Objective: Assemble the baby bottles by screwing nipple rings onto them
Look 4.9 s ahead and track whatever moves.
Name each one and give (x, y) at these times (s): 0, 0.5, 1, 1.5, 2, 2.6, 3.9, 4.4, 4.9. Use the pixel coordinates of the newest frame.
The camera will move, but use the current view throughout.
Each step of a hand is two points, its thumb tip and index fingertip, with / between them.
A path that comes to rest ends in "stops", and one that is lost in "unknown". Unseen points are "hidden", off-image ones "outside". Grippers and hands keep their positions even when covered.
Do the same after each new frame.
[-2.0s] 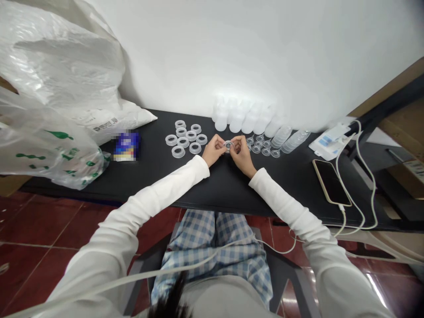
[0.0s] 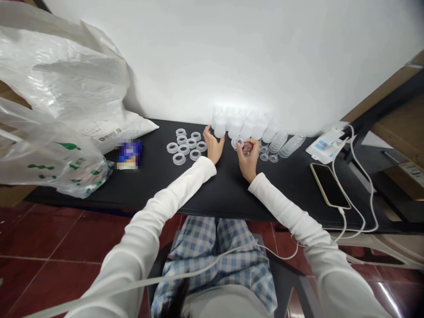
clear nipple ring with teat: (240, 142) (243, 142) (251, 144) (242, 143) (240, 144) (240, 142) (237, 146) stops
frosted white baby bottle: (219, 123) (219, 125) (225, 141) (223, 144) (222, 146) (223, 145) (221, 146) stops
left hand: (222, 137)/(211, 126) (224, 136)/(215, 131) (222, 147)/(215, 137) (217, 138)/(213, 143) (211, 133)/(212, 148) (213, 134)/(213, 148) (210, 134)/(214, 148) (212, 135)/(212, 145) (213, 137)/(210, 138)
right hand: (238, 144)/(244, 142) (242, 142)/(246, 138) (252, 139)/(253, 139) (243, 143)/(246, 142) (239, 146)/(242, 141) (240, 145)/(240, 140) (239, 147)/(237, 143) (240, 146)/(241, 153) (238, 150)/(235, 144)

